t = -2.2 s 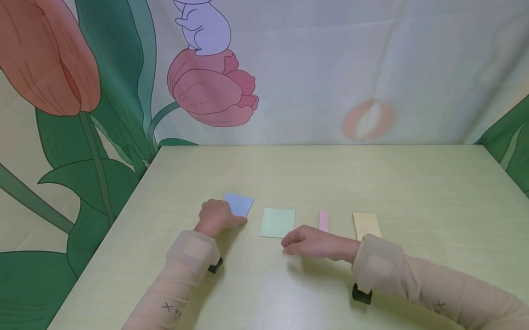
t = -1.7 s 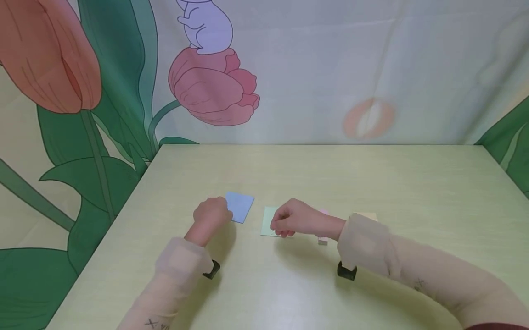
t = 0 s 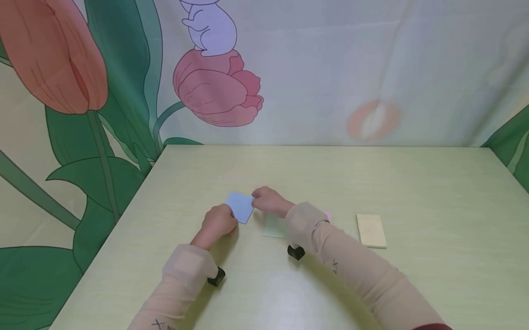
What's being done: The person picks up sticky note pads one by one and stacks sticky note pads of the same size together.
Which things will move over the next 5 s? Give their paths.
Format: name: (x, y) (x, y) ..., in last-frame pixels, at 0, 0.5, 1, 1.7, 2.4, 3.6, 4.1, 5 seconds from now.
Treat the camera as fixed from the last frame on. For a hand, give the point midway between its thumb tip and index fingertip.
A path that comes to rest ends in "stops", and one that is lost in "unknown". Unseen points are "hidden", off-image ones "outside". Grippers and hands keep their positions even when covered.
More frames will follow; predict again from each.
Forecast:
left hand: (229, 219) (228, 218) (227, 214) (229, 206) stops
right hand: (248, 195) (254, 193) (255, 194) (257, 191) (256, 190) (256, 189) (257, 187) (265, 184)

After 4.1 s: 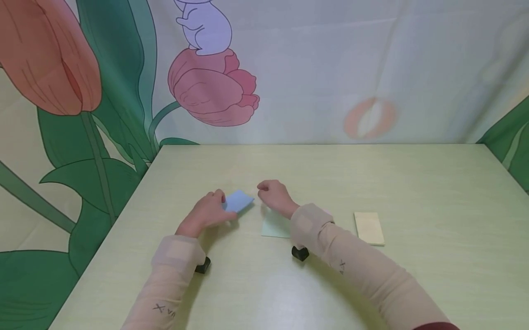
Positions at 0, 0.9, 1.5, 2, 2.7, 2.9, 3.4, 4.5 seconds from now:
blue square sticky note pad: (236, 204) (237, 201) (251, 204) (263, 209) (275, 219) (278, 220) (280, 223) (282, 223)
left hand: (228, 204) (228, 203) (239, 204) (249, 207) (261, 215) (263, 216) (264, 216) (267, 219)

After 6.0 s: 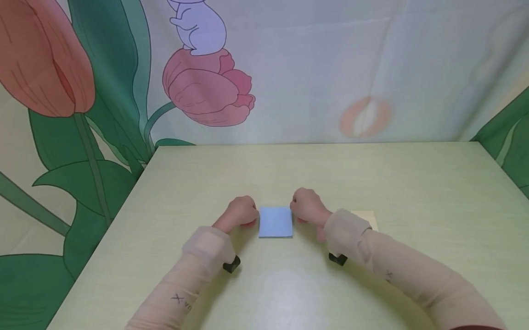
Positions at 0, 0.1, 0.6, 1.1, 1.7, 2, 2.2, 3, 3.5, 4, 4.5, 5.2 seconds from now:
left hand: (247, 212) (248, 212) (250, 212) (251, 212) (251, 211) (259, 222) (260, 223) (263, 224) (262, 225) (247, 210) (252, 203) (254, 204)
right hand: (286, 205) (286, 205) (285, 205) (285, 205) (284, 199) (272, 197) (268, 198) (267, 201) (270, 199) (284, 194) stops

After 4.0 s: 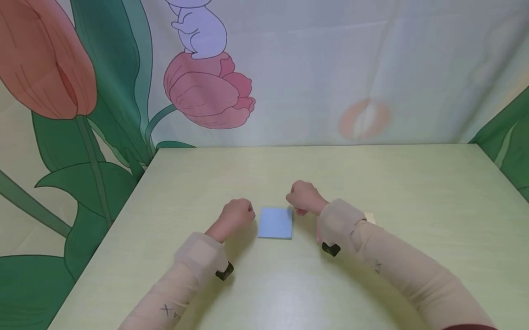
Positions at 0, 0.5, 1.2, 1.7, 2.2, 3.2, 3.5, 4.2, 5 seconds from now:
left hand: (247, 211) (252, 205) (254, 205) (254, 205) (254, 207) (261, 210) (262, 211) (266, 218) (291, 242)
right hand: (284, 196) (281, 197) (282, 198) (282, 196) (289, 185) (312, 189) (312, 191) (317, 199) (317, 214)

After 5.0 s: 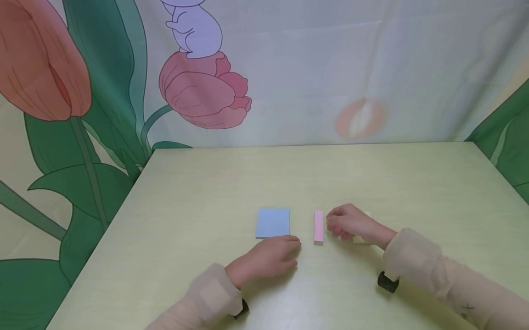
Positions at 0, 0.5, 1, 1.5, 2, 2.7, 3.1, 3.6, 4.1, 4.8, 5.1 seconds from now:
left hand: (288, 242) (292, 246) (288, 238) (287, 235) (297, 233) (301, 213) (306, 214) (307, 216) (303, 217) (296, 227) (273, 207)
right hand: (315, 214) (315, 214) (319, 205) (329, 199) (322, 205) (313, 206) (312, 210) (313, 211) (314, 213) (319, 210) (313, 206)

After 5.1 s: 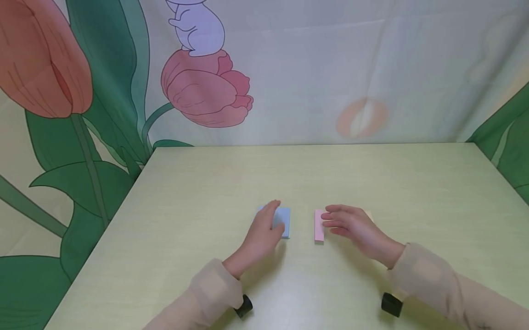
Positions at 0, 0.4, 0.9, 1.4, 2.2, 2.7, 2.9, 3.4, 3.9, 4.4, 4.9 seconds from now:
left hand: (274, 207) (258, 205) (250, 212) (248, 218) (251, 218) stops
right hand: (315, 206) (292, 222) (283, 211) (278, 213) (280, 212) (285, 204) (284, 203) (283, 204) stops

